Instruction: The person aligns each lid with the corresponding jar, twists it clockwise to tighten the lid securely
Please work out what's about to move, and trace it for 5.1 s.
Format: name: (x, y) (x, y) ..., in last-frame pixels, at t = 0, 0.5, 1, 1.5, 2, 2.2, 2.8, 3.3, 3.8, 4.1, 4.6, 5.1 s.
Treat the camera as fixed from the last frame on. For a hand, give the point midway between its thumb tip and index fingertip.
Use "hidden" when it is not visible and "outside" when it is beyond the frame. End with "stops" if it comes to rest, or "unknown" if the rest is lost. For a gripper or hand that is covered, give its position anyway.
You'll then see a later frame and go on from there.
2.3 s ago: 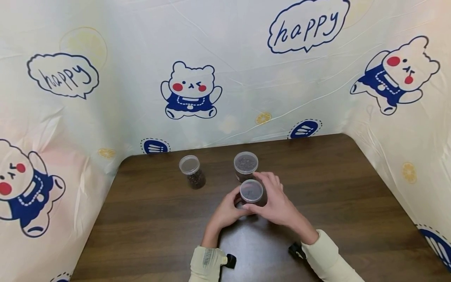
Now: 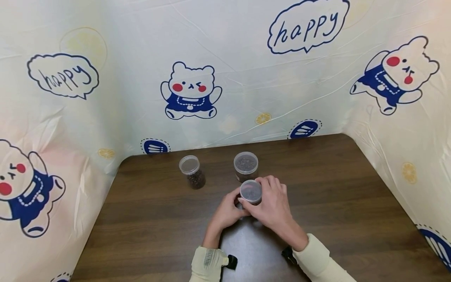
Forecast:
clear round plastic lid: (251, 190) (252, 191) (252, 191) (251, 191) (255, 190) (257, 187) (269, 178) (275, 174) (284, 167) (289, 162) (293, 156) (295, 152)
small clear jar of brown beans: (249, 199) (251, 200) (252, 202) (251, 202) (254, 201) (257, 198) (268, 189) (274, 185) (284, 177) (288, 173) (292, 165) (294, 162)
left hand: (247, 199) (246, 199) (238, 199) (239, 198) (242, 197) (246, 194) (257, 185) (263, 180) (273, 174) (277, 169) (283, 162) (285, 159)
right hand: (242, 192) (242, 192) (247, 199) (247, 202) (249, 200) (252, 198) (263, 190) (269, 185) (278, 178) (284, 173) (287, 167) (290, 164)

